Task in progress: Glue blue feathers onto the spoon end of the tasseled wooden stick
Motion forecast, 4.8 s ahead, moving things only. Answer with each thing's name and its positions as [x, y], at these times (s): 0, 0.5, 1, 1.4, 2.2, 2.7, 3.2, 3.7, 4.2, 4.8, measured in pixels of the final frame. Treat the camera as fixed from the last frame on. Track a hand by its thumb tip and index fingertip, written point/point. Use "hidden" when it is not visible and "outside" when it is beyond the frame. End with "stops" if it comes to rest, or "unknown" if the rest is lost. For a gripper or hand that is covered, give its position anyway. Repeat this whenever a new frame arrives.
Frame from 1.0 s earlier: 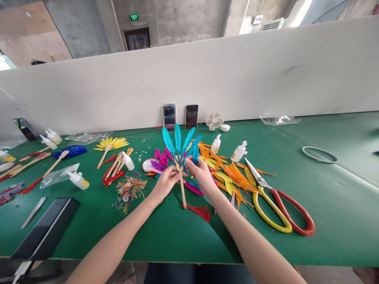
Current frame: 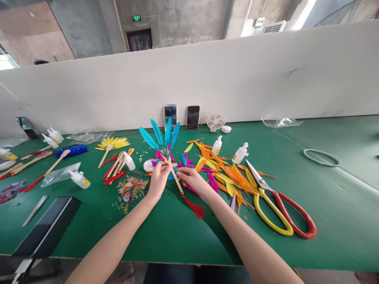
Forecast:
wooden stick with red tassel and blue feathers: [169, 163] [169, 162] [170, 163] [171, 163] [172, 164] [191, 157] [185, 160] [189, 158] [188, 158] [202, 155]
blue feather: hidden hidden [176, 169] [175, 167] [158, 165] [154, 164] [161, 158] [168, 155] [164, 161] [178, 150]
left hand: [173, 163]/[171, 164] [172, 164]/[171, 164] [173, 164]/[172, 165] [174, 164]/[173, 165] [177, 166]/[173, 167] [174, 165]/[170, 161] [173, 166]/[173, 168] [170, 163]/[170, 174] [174, 164]/[172, 171] [165, 160]/[167, 172]
right hand: [175, 172]/[174, 175] [175, 173]/[177, 177] [174, 174]/[179, 178] [178, 165]/[183, 175] [173, 173]/[175, 174] [186, 163]/[188, 163] [178, 165]/[178, 172] [181, 163]/[181, 169] [180, 165]/[182, 169] [194, 158]/[194, 160]

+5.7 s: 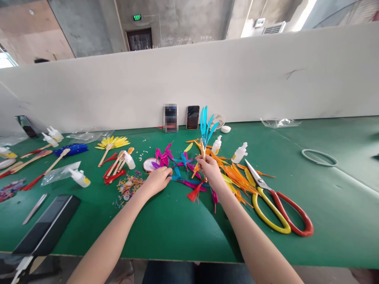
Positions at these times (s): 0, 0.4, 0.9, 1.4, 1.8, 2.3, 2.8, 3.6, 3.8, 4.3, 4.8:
wooden stick with red tassel and blue feathers: [204, 154] [205, 152] [203, 152] [202, 151] [205, 151] [204, 151] [202, 151] [189, 156] [186, 158] [189, 156] [198, 154]
blue feather: [184, 158] [184, 152] [182, 149] [188, 143] [191, 141] [188, 142] [187, 143] [179, 157] hidden hidden hidden
blue feather: hidden hidden [177, 175] [186, 157] [187, 157] [188, 157] [176, 150] [164, 152] [167, 153] [164, 158] [165, 151]
left hand: [170, 177]/[171, 178] [169, 171]/[171, 173] [173, 169]/[180, 170] [187, 165]/[183, 165] [189, 164]/[184, 163] [186, 166]/[183, 163] [181, 163]/[178, 165] [177, 161]/[173, 164] [182, 163]/[176, 167] [182, 163]/[177, 165] [178, 160]/[174, 162]
right hand: [198, 160]/[197, 160] [199, 159]/[198, 158] [197, 160]/[196, 159] [196, 157]/[196, 158] [198, 156]/[197, 158] [197, 157]/[196, 158] [196, 157]/[196, 159] [182, 164]/[184, 166] [180, 166]/[182, 167] [184, 163]/[186, 165] [191, 161]/[193, 162]

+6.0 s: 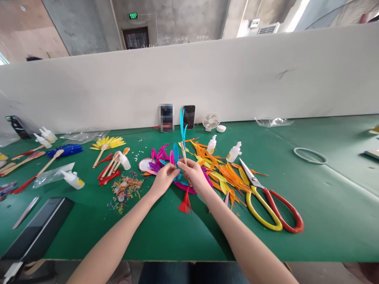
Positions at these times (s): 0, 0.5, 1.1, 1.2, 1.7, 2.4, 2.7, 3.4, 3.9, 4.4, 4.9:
blue feather: [175, 153] [174, 155] [178, 154] [178, 155] [176, 153] [178, 152] [174, 152] [180, 157] [183, 151] [178, 152] [180, 155]
left hand: [182, 170]/[177, 172] [181, 170]/[178, 173] [180, 170]/[177, 173] [180, 170]/[178, 173] [180, 170]/[177, 175] [180, 169]/[177, 172] [176, 167]/[175, 171] [178, 171]/[176, 175] [173, 162]/[169, 172] [178, 168]/[176, 174] [175, 167]/[175, 173]

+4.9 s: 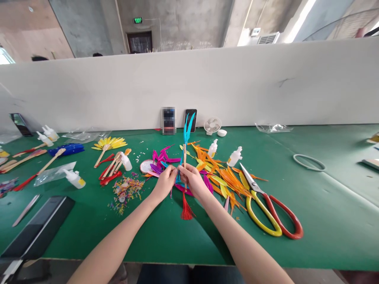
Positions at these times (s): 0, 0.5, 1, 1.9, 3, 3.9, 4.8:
wooden stick with red tassel and blue feathers: [185, 159] [187, 159] [186, 159] [187, 158] [184, 158] [179, 163] [187, 160]
blue feather: [182, 158] [182, 155] [180, 155] [181, 153] [176, 152] [160, 157] [172, 149]
left hand: [177, 169]/[176, 175] [179, 168]/[177, 173] [182, 169]/[178, 173] [147, 172]/[147, 178] [146, 176]/[148, 175] [170, 162]/[166, 166] [164, 170]/[165, 173]

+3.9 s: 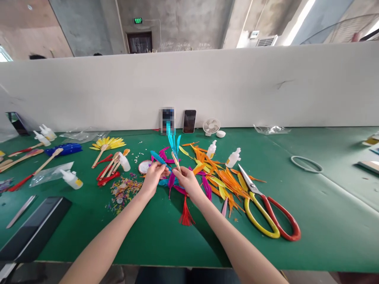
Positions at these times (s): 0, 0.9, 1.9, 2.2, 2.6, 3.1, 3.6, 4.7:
wooden stick with red tassel and blue feathers: [177, 164] [185, 161] [179, 166] [178, 166] [177, 166] [177, 164] [177, 163] [178, 168]
blue feather: [158, 158] [171, 150] [167, 168] [167, 168] [168, 167] [166, 152] [153, 154] [151, 155]
left hand: [168, 163]/[164, 167] [162, 171]/[164, 174] [165, 181]/[166, 183] [155, 187]/[157, 193] [147, 192]/[153, 197] [150, 180]/[151, 182] [165, 158]/[163, 163] [160, 158]/[155, 166]
right hand: [173, 169]/[174, 173] [178, 166]/[181, 170] [174, 171]/[176, 176] [174, 171]/[176, 176] [173, 171]/[176, 176] [172, 171]/[175, 176] [173, 167]/[172, 173] [174, 169]/[176, 170]

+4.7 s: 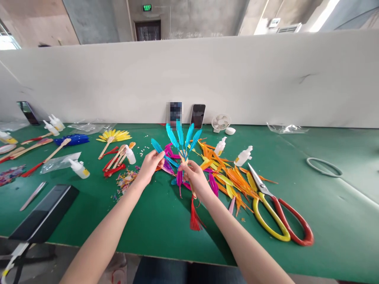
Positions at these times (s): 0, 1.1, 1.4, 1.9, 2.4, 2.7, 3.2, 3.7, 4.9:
wooden stick with red tassel and blue feathers: [185, 163] [191, 161] [192, 161] [186, 162] [199, 159] [191, 163] [186, 161] [181, 165] [181, 166]
blue feather: [158, 148] [175, 148] [175, 147] [168, 151] [162, 152] [170, 156] [158, 151] [156, 152] [158, 154]
left hand: [167, 151]/[161, 159] [155, 163]/[159, 164] [159, 169]/[162, 171] [177, 162]/[175, 163] [173, 160]/[171, 165] [180, 166]/[177, 170] [173, 157]/[171, 161] [171, 154]/[168, 158] [177, 160]/[175, 163]
right hand: [181, 163]/[182, 165] [184, 164]/[186, 166] [185, 163]/[187, 166] [179, 164]/[181, 167] [192, 162]/[195, 162] [188, 171]/[192, 169] [184, 162]/[184, 162] [179, 165]/[179, 165] [178, 164]/[179, 169]

